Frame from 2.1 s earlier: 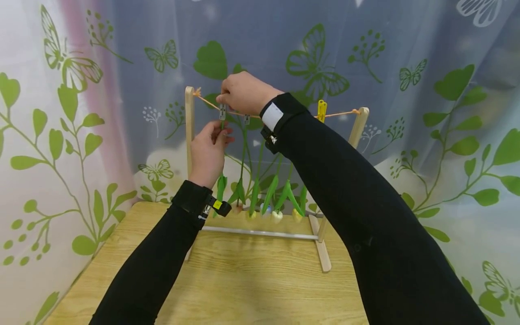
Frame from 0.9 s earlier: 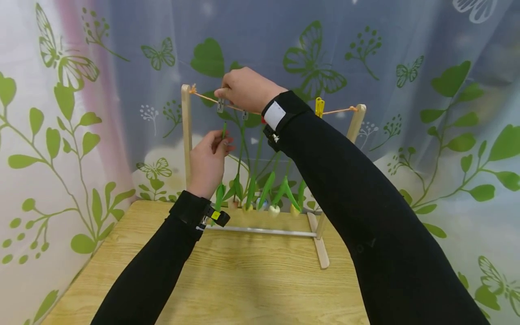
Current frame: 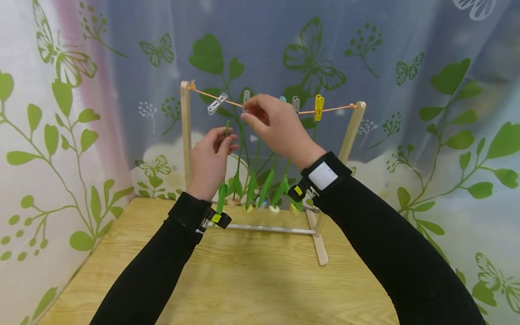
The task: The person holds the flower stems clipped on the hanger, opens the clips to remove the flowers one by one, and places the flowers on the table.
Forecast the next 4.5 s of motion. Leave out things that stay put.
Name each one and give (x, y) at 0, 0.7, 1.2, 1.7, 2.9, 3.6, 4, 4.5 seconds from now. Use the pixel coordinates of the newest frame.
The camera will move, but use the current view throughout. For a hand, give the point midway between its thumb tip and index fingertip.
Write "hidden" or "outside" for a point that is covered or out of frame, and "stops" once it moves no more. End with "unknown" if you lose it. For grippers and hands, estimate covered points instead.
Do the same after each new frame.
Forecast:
white artificial tulip: (224, 183) (230, 177) (236, 174) (248, 165) (273, 169) (270, 175) (270, 180) (268, 186)
left hand: (235, 136) (241, 132) (243, 130) (236, 133) (237, 164) (236, 174) (236, 180) (236, 184)
right hand: (244, 117) (232, 184) (234, 191) (258, 181) (292, 170) (291, 177) (290, 182) (289, 186)

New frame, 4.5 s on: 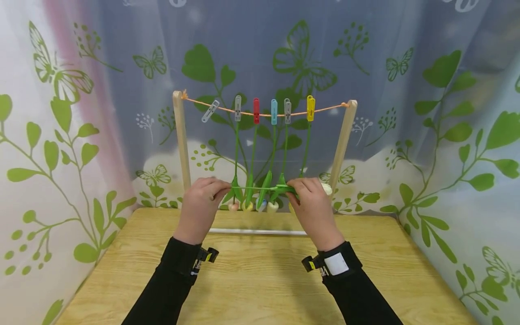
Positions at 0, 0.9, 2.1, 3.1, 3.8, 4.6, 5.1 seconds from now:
white artificial tulip: (265, 189) (265, 201) (265, 212) (266, 219) (266, 224) (266, 231) (265, 235)
left hand: (233, 188) (233, 201) (233, 208) (236, 218) (236, 224) (236, 229) (235, 232)
right hand: (286, 188) (284, 201) (283, 211) (283, 217) (284, 222) (284, 226) (282, 231)

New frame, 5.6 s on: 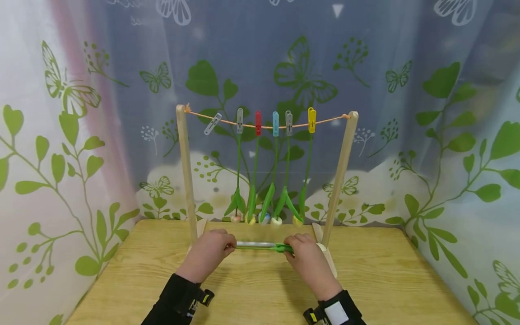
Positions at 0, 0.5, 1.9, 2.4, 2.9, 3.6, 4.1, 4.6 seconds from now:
white artificial tulip: (266, 248) (267, 254) (267, 263) (267, 266) (267, 270) stops
left hand: (237, 245) (237, 250) (236, 260) (235, 262) (236, 266) stops
right hand: (284, 245) (285, 250) (282, 260) (282, 262) stops

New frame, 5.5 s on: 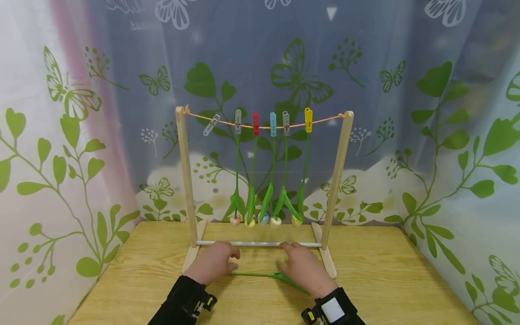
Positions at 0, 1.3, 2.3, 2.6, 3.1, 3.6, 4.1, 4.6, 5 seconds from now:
left hand: (240, 258) (233, 173) (244, 144) (244, 144) (245, 146) (244, 148) (245, 149) stops
right hand: (278, 251) (278, 250) (276, 252) (276, 253) (275, 251) (286, 212) (288, 177) (276, 150) (264, 131)

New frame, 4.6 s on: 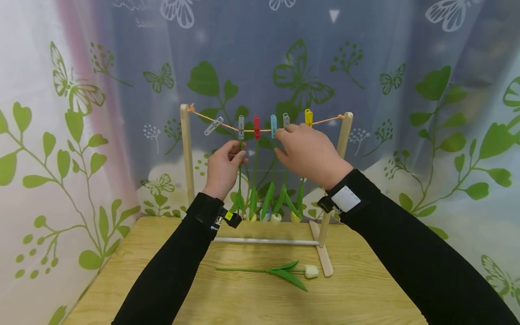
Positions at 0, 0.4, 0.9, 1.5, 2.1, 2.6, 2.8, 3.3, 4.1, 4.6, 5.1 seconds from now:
pink artificial tulip: (240, 181) (238, 182) (240, 182) (239, 183) (239, 183) (239, 183) (240, 185) (239, 188) (242, 190) stops
left hand: (247, 150) (247, 151) (248, 151) (246, 152) (246, 152) (246, 152) (246, 156) (248, 160) (250, 165) (251, 164) (254, 163)
right hand: (277, 149) (266, 130) (249, 121) (242, 127) (240, 128) (240, 125) (241, 124) (242, 123) (251, 105) (262, 130) (266, 173)

